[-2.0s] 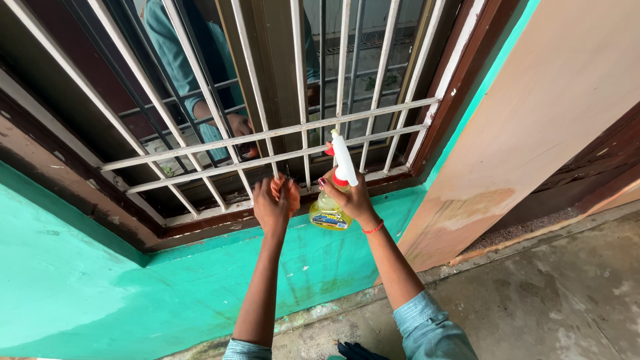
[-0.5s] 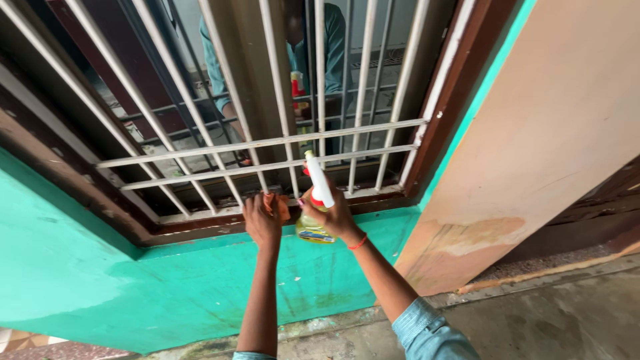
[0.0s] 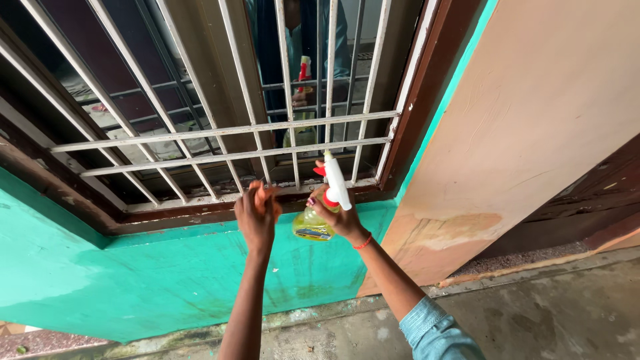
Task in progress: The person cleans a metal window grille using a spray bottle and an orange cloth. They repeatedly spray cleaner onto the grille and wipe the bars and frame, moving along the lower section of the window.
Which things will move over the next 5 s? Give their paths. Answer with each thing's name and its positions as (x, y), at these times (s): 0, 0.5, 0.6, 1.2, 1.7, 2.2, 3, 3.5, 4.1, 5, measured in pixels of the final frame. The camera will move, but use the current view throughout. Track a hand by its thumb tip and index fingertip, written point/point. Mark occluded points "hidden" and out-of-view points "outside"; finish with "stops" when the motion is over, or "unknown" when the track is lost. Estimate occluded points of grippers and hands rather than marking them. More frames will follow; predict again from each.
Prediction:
orange cloth: (267, 201) (278, 195) (277, 195) (272, 179) (276, 198) (274, 184) (272, 178) (280, 198) stops
spray bottle of yellow cleaner: (323, 202) (331, 200) (326, 207) (318, 194) (315, 186) stops
left hand: (271, 197)/(255, 186) (277, 188)/(268, 183) (277, 189)/(269, 185) (268, 170)/(261, 162) (275, 190)/(268, 188) (270, 177)/(263, 175) (269, 168)/(265, 161) (278, 193)/(269, 192) stops
right hand: (310, 203)/(319, 165) (326, 197)/(336, 163) (313, 201)/(318, 183) (306, 196)/(306, 185) (300, 182)/(300, 172) (301, 181)/(304, 180) (302, 180)/(305, 181) (304, 180)/(306, 179) (303, 183)/(306, 183) (301, 185)/(306, 188)

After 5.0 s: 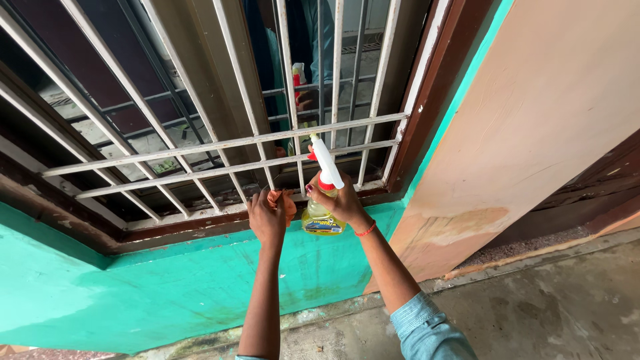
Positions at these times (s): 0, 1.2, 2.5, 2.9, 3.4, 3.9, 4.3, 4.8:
orange cloth: (283, 204) (276, 186) (282, 202) (275, 188) (282, 201) (277, 182) (284, 204) (278, 200)
left hand: (280, 196)/(273, 193) (273, 173)/(266, 173) (278, 195)/(269, 196) (271, 175)/(261, 172) (277, 194)/(271, 193) (272, 172)/(264, 166) (279, 197)/(272, 193) (276, 191)/(266, 193)
right hand: (309, 190)/(313, 192) (308, 188)/(308, 184) (307, 196)/(309, 157) (310, 197)/(310, 158) (310, 200)/(311, 158) (310, 202)/(313, 160) (310, 199)/(311, 160) (306, 204)/(309, 162)

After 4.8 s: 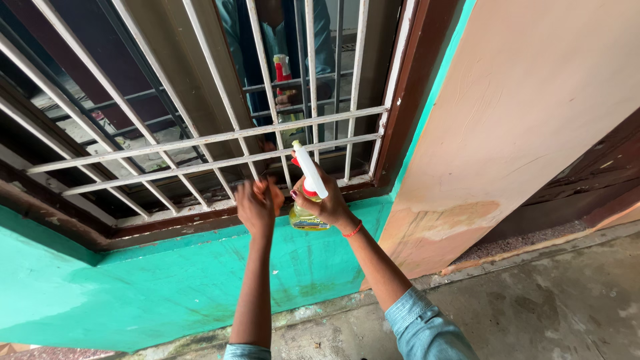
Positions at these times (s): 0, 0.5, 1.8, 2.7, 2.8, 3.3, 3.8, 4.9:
orange cloth: (269, 194) (271, 197) (269, 196) (267, 199) (267, 199) (264, 199) (298, 147) (335, 212)
spray bottle of yellow cleaner: (310, 191) (332, 211) (352, 212) (368, 194) (366, 192) (367, 190) (375, 186) (369, 233)
left hand: (266, 185)/(257, 187) (269, 189)/(259, 191) (267, 189)/(257, 191) (265, 191)/(254, 194) (264, 191)/(254, 193) (262, 189)/(247, 189) (306, 156)/(298, 139) (348, 194)/(350, 190)
right hand: (293, 196)/(296, 155) (319, 204)/(311, 178) (336, 200)/(338, 180) (353, 178)/(357, 153) (355, 181)/(359, 152) (350, 177)/(353, 152) (363, 178)/(362, 146) (361, 237)/(348, 207)

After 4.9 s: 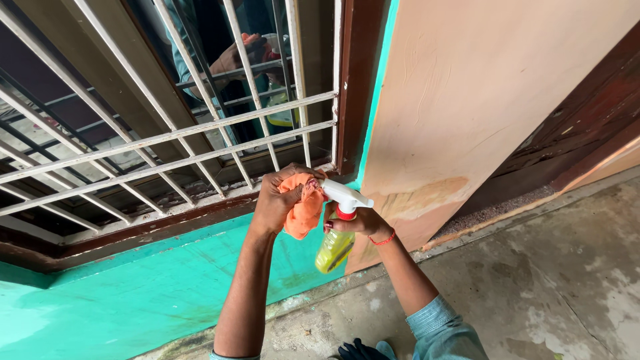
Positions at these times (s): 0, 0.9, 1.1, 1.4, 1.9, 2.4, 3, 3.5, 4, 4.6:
orange cloth: (302, 205) (264, 161) (269, 142) (280, 145) (281, 158) (308, 138) (337, 112) (341, 166) (343, 68) (337, 171)
spray bottle of yellow cleaner: (341, 223) (347, 208) (353, 179) (351, 173) (342, 173) (353, 170) (375, 186) (393, 166) stops
left hand: (314, 185)/(317, 180) (254, 145)/(252, 140) (266, 135)/(250, 120) (284, 163)/(288, 146) (290, 176)/(294, 156) (309, 157)/(318, 141) (353, 142)/(346, 106) (341, 193)/(353, 172) (359, 109)/(367, 85) (341, 195)/(351, 179)
right hand: (333, 228)/(318, 198) (342, 199)/(323, 165) (347, 167)/(348, 130) (336, 160)/(344, 132) (330, 169)/(336, 141) (342, 158)/(342, 158) (366, 182)/(370, 175) (384, 152)/(389, 126) (379, 159)/(382, 140) (381, 158)/(381, 140)

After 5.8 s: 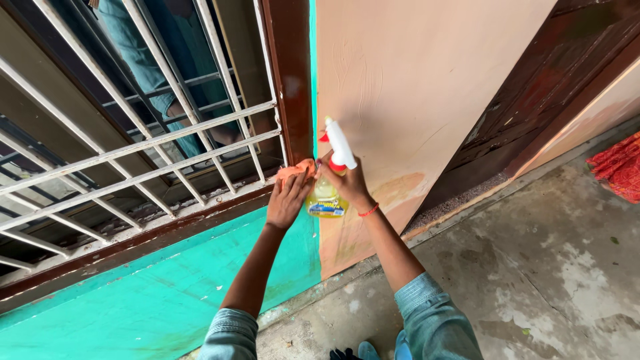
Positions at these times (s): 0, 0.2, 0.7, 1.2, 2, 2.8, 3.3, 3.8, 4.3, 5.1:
orange cloth: (297, 171) (291, 165) (292, 106) (286, 159) (288, 162) (247, 105) (197, 136) (251, 111) (227, 125) (232, 112)
spray bottle of yellow cleaner: (332, 173) (327, 180) (328, 169) (323, 173) (326, 171) (313, 170) (315, 168) (313, 169) (298, 168) (288, 173)
left hand: (300, 195)/(311, 178) (299, 187)/(307, 172) (299, 126)/(304, 99) (292, 178)/(299, 162) (293, 181)/(305, 164) (271, 119)/(268, 102) (214, 145)/(204, 119) (273, 124)/(273, 100) (236, 134)/(233, 116) (244, 119)/(235, 97)
right hand: (318, 161)/(320, 149) (316, 171)/(316, 155) (317, 162)/(317, 145) (314, 169)/(315, 143) (315, 164)/(317, 141) (301, 165)/(299, 153) (301, 163)/(302, 158) (300, 164)/(300, 157) (284, 166)/(283, 145) (274, 171)/(272, 154)

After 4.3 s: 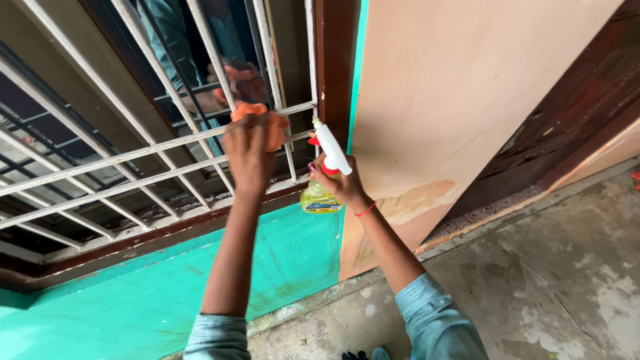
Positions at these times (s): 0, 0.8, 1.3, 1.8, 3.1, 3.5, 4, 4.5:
orange cloth: (260, 122) (266, 109) (249, 126) (203, 122) (203, 143) (262, 117) (224, 131) (207, 121)
left hand: (268, 131)/(267, 113) (277, 117)/(271, 94) (254, 143)/(259, 120) (240, 133)/(210, 110) (217, 157)/(210, 134) (274, 129)/(281, 102) (234, 143)/(230, 119) (216, 135)/(201, 115)
right hand: (312, 167)/(313, 146) (302, 172)/(302, 154) (306, 168)/(306, 141) (304, 170)/(305, 143) (308, 165)/(307, 156) (309, 167)/(309, 153) (311, 166)/(309, 156) (308, 172)/(306, 162)

